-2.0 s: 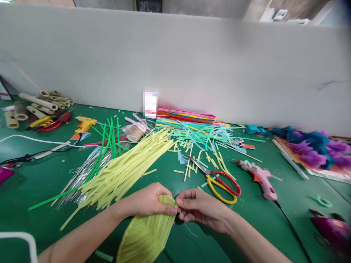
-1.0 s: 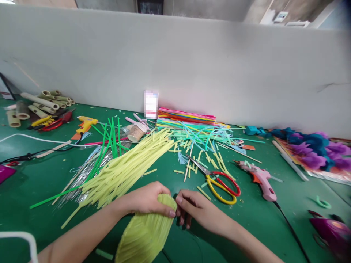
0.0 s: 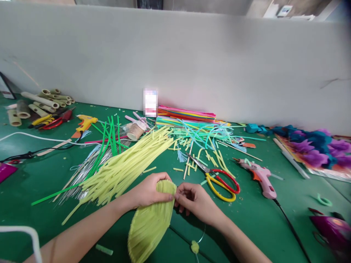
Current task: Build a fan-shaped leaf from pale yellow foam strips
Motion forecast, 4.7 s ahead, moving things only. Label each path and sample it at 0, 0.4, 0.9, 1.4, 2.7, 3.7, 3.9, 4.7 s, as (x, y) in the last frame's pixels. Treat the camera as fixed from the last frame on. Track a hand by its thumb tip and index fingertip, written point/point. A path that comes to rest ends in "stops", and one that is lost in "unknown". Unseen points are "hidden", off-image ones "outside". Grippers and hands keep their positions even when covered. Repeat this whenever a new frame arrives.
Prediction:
pale yellow fan-shaped leaf: (152, 221) (152, 220) (153, 220) (153, 220) (152, 221) (163, 166) (157, 156) (157, 160)
left hand: (176, 198)/(171, 189) (176, 195)/(173, 187) (172, 187)/(172, 181) (173, 188)/(172, 182) (174, 183)/(168, 188) (158, 165)/(167, 159) (158, 164)/(159, 150) (168, 177)/(168, 160)
right hand: (172, 196)/(176, 199) (173, 193)/(175, 198) (173, 193)/(176, 200) (176, 188)/(176, 194) (174, 186)/(175, 192) (188, 195)/(173, 188) (193, 178)/(195, 169) (178, 181)/(178, 186)

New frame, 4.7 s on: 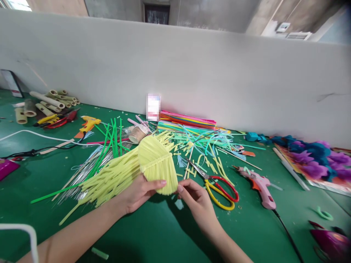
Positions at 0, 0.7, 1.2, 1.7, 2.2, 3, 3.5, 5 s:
pale yellow fan-shaped leaf: (157, 164) (155, 165) (156, 164) (158, 165) (146, 169) (151, 214) (151, 214) (146, 224)
left hand: (167, 182)/(168, 164) (169, 183)/(170, 170) (170, 182)/(168, 168) (168, 177)/(165, 167) (163, 183)/(166, 174) (165, 176)/(165, 183) (167, 186)/(167, 189) (172, 205)/(172, 193)
right hand: (178, 186)/(177, 191) (176, 187)/(175, 191) (173, 191)/(173, 192) (177, 186)/(174, 189) (187, 180)/(181, 178) (182, 189)/(179, 195) (184, 183)/(181, 189) (179, 190)/(179, 193)

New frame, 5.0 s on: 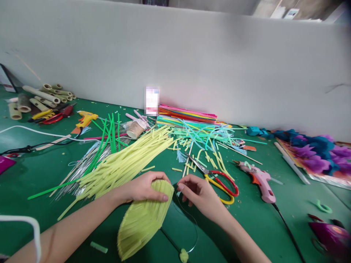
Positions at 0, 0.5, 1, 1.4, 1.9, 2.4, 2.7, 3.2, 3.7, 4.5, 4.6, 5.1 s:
red and yellow handled scissors: (212, 179) (212, 179) (212, 179) (212, 179) (209, 177) (209, 196) (207, 199) (203, 199) (204, 200) (200, 198) (200, 198) (208, 201)
left hand: (171, 200)/(171, 188) (172, 185)/(170, 187) (172, 188)/(168, 190) (173, 187)/(170, 189) (172, 199)/(171, 188) (167, 194)/(170, 184) (167, 190)/(170, 182) (166, 192)/(171, 182) (167, 193)/(170, 182) (169, 194)/(170, 183) stops
right hand: (178, 185)/(178, 188) (172, 190)/(173, 196) (170, 190)/(171, 197) (181, 184)/(181, 190) (222, 186)/(211, 169) (209, 207)/(211, 185) (211, 206)/(206, 188) (209, 208)/(201, 191) (213, 210)/(202, 191) (206, 204)/(199, 189) (207, 202)/(200, 187) (216, 205)/(208, 190)

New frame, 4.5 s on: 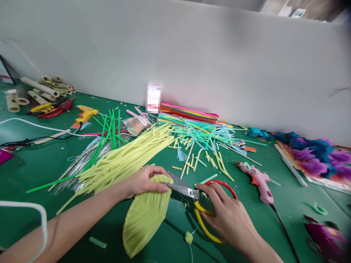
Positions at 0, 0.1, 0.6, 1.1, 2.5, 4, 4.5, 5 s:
red and yellow handled scissors: (200, 197) (200, 197) (208, 200) (205, 199) (201, 193) (195, 190) (196, 191) (207, 173)
right hand: (205, 203)/(199, 188) (206, 201)/(200, 186) (215, 204)/(208, 189) (212, 203)/(206, 188) (209, 190)/(204, 189) (199, 186)/(198, 185) (199, 188)/(201, 190) (198, 181)/(206, 172)

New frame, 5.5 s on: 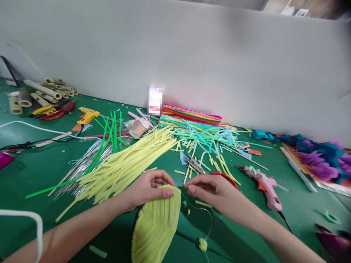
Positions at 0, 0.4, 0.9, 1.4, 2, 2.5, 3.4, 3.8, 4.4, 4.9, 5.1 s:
pale yellow fan-shaped leaf: (157, 224) (151, 224) (149, 225) (147, 226) (145, 224) (146, 223) (144, 223) (144, 223) (143, 225) stops
left hand: (176, 194)/(174, 187) (175, 190)/(170, 190) (175, 192)/(171, 191) (176, 195)/(172, 194) (174, 189)/(169, 189) (173, 187)/(169, 188) (173, 187)/(169, 188) (174, 187)/(168, 188) (175, 200)/(167, 192) (175, 201)/(166, 194) (174, 206)/(168, 194)
right hand: (191, 186)/(188, 188) (178, 192)/(178, 197) (177, 195)/(176, 199) (177, 199)/(176, 200) (177, 193)/(178, 202) (175, 190)/(174, 201) (173, 192)/(173, 201) (173, 191)/(173, 199) (173, 197)/(173, 202) (172, 199)/(172, 202) (173, 202)/(174, 202)

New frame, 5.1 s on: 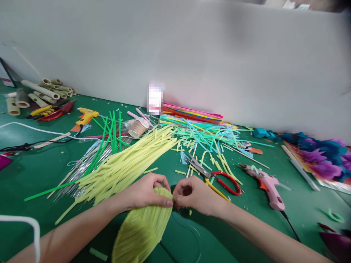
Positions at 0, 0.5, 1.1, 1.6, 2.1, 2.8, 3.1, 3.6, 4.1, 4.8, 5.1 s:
pale yellow fan-shaped leaf: (142, 229) (144, 230) (146, 226) (145, 228) (144, 229) (145, 227) (146, 225) (147, 223) (158, 205) (166, 200) (161, 183)
left hand: (175, 208)/(169, 194) (173, 213)/(172, 195) (174, 208)/(172, 189) (174, 209)/(171, 190) (173, 210)/(170, 191) (174, 211)/(171, 191) (174, 210)/(171, 190) (175, 210)/(172, 190) (178, 212)/(174, 188) (178, 209)/(177, 188) (151, 153)/(170, 166)
right hand: (174, 203)/(174, 202) (171, 196)/(174, 202) (173, 189)/(174, 196) (172, 193)/(173, 196) (170, 196)/(173, 198) (169, 194)/(173, 199) (171, 196)/(173, 198) (171, 194)/(174, 198) (176, 196)/(175, 196) (179, 194)/(179, 194) (196, 175)/(197, 182)

